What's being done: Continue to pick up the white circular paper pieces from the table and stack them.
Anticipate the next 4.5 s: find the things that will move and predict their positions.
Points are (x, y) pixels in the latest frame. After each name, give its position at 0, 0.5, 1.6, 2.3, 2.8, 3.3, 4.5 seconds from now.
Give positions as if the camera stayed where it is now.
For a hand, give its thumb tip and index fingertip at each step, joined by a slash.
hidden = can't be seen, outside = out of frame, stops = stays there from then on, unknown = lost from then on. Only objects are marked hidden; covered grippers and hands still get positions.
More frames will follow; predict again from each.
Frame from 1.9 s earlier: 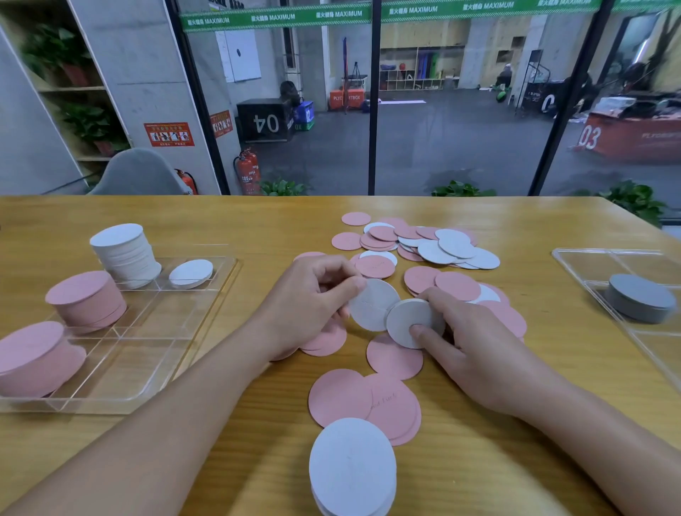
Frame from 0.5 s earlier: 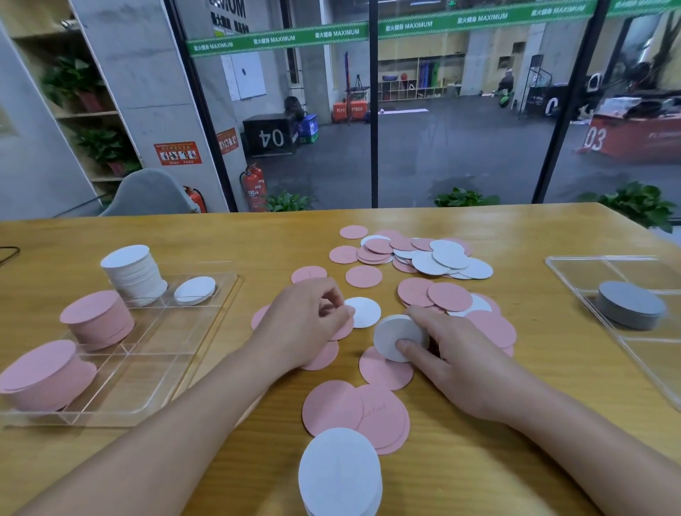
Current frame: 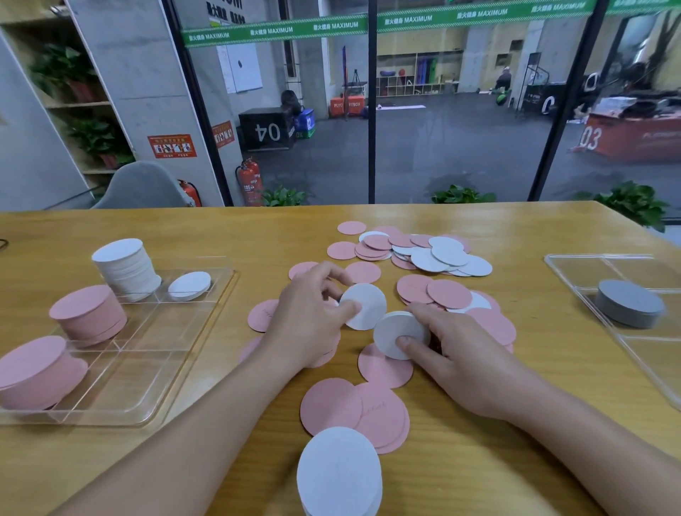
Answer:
small stack of white paper discs: (400, 335) (404, 334) (402, 333) (403, 333) (404, 332) (396, 330) (356, 431)
white paper disc: hidden (340, 319) (336, 312) (351, 296) (358, 319) hidden hidden
left hand: (355, 304)/(351, 287) (333, 283)/(338, 300) (338, 314)/(337, 300) (337, 283)/(343, 286) (346, 306)/(351, 302) (372, 329)/(373, 329) (359, 331)/(364, 334)
right hand: (404, 341)/(413, 345) (405, 340)/(415, 345) (402, 342)/(413, 347) (402, 341)/(412, 345) (403, 340)/(415, 345) (397, 343)/(403, 342) (371, 434)/(376, 438)

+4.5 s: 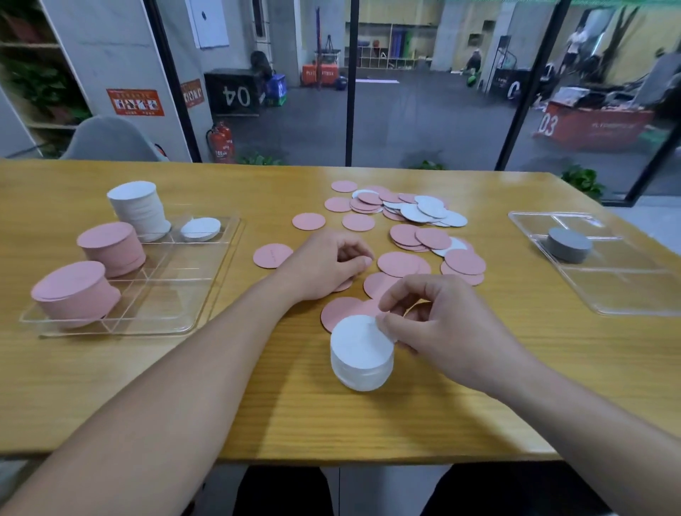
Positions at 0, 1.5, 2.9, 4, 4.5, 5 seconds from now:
stack of white paper discs: hidden hidden (461, 258) (458, 248) (429, 259) (428, 264)
pile of pink and white paper discs: (399, 206) (391, 211) (391, 233) (385, 233) stops
left hand: (365, 261)/(369, 263) (386, 207)/(377, 202) (402, 243)/(398, 232) (380, 232)/(380, 242) (394, 253)/(409, 258) (374, 276)/(366, 255)
right hand: (388, 319)/(392, 320) (402, 210)/(403, 198) (465, 268)/(464, 250) (468, 234)/(472, 256) (436, 266)/(443, 265) (433, 273)/(454, 276)

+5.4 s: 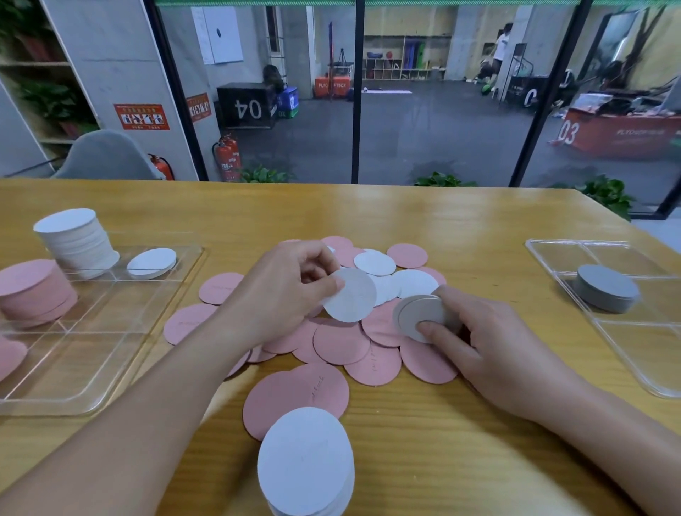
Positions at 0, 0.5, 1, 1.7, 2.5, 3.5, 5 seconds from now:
white paper disc: hidden hidden (363, 293) (385, 299) hidden hidden hidden
white paper disc: hidden hidden hidden hidden (331, 282) (365, 285) hidden
white paper disc: hidden hidden hidden hidden (378, 285) hidden (342, 291)
left hand: (337, 277)/(335, 281) (372, 302)/(390, 309) (349, 300)/(349, 295) (366, 287)/(371, 289) (343, 301)/(327, 291) (348, 271)/(353, 281) (355, 302)/(348, 281)
right hand: (428, 326)/(452, 336) (424, 331)/(446, 342) (424, 333)/(450, 341) (431, 323)/(440, 328) (425, 335)/(448, 342) (427, 328)/(442, 337) (425, 336)/(449, 343)

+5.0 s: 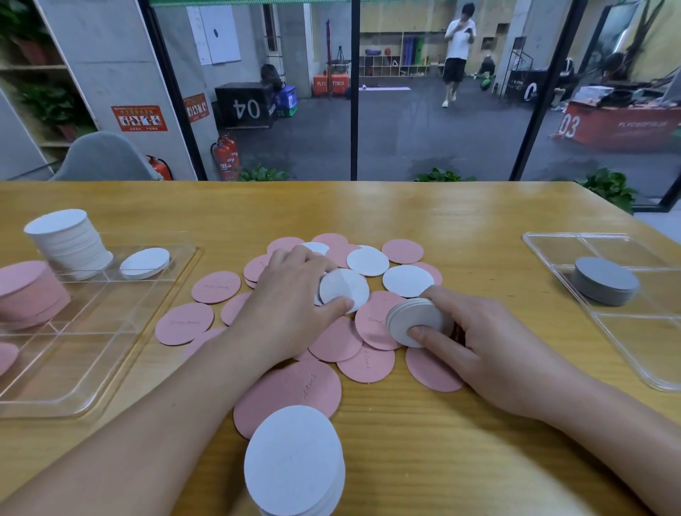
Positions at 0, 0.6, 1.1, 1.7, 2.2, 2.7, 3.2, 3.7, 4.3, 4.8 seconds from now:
white paper disc: (355, 289) (339, 289) (326, 288) (335, 290) (380, 312) hidden hidden hidden hidden hidden
white paper disc: hidden hidden hidden hidden hidden hidden (303, 281) (306, 287) (357, 287) (386, 313)
left hand: (349, 299)/(341, 277) (370, 310)/(401, 317) (325, 290)/(316, 289) (336, 293)/(336, 274) (366, 299)/(366, 299) (330, 280)/(356, 283) (296, 291)/(291, 298) (330, 302)/(306, 275) (338, 272)/(337, 279) (366, 307)/(377, 309)
right hand: (419, 332)/(443, 338) (417, 335)/(420, 327) (416, 335)/(442, 342) (417, 335)/(438, 340) (420, 327)/(435, 331) (414, 332)/(437, 338) (416, 332)/(435, 337) (416, 333)/(436, 338) (416, 333)/(429, 336) (413, 329)/(414, 311)

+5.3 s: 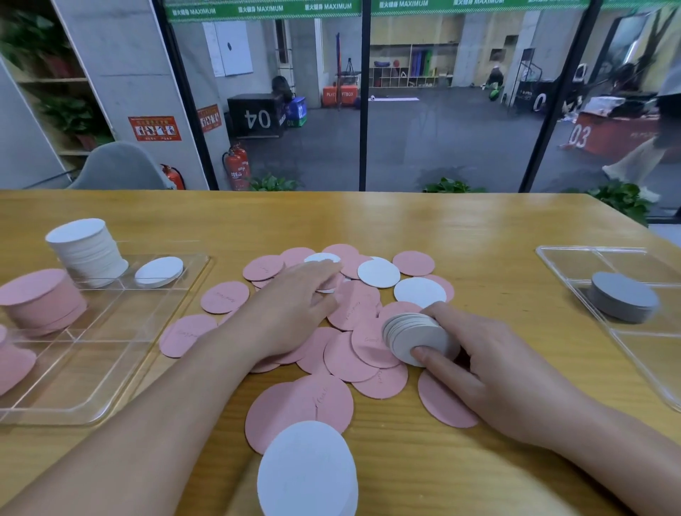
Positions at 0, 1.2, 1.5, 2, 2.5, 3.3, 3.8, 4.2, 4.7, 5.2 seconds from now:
white paper disc: hidden (322, 271) (319, 272) (326, 278) (381, 325) hidden hidden hidden hidden hidden
white paper disc: hidden hidden hidden hidden hidden (326, 282) (322, 274) (345, 280) (383, 320) hidden
left hand: (335, 296)/(337, 290) (323, 276)/(311, 286) (323, 281)/(317, 268) (316, 241)/(317, 272) (360, 312)/(362, 317) (330, 286)/(324, 288) (317, 268)/(312, 253) (332, 262)/(329, 272) (372, 300)/(377, 300) (370, 296)/(380, 287)
right hand: (420, 357)/(440, 359) (419, 353)/(443, 359) (419, 354)/(444, 359) (422, 353)/(444, 358) (422, 353)/(430, 347) (420, 353)/(439, 355) (419, 353)/(439, 354) (419, 354)/(439, 356) (423, 350)/(440, 348) (418, 355)/(443, 354)

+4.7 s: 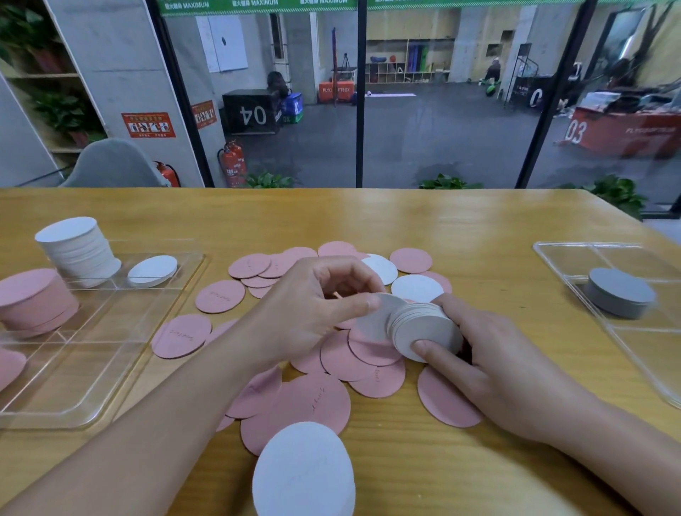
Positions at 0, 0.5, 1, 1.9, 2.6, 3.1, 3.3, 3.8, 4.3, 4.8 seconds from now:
white paper disc: hidden hidden (338, 284) (372, 317) hidden hidden hidden hidden hidden hidden
white paper disc: hidden hidden hidden hidden hidden (366, 293) (363, 293) (359, 291) (347, 287) (386, 314)
left hand: (369, 298)/(374, 299) (367, 294)/(377, 285) (337, 287)/(334, 286) (368, 301)/(368, 306) (372, 305)/(404, 302) (354, 285)/(361, 278) (370, 295)/(360, 275) (359, 283)/(362, 271) (348, 274)/(333, 276) (375, 291)/(379, 295)

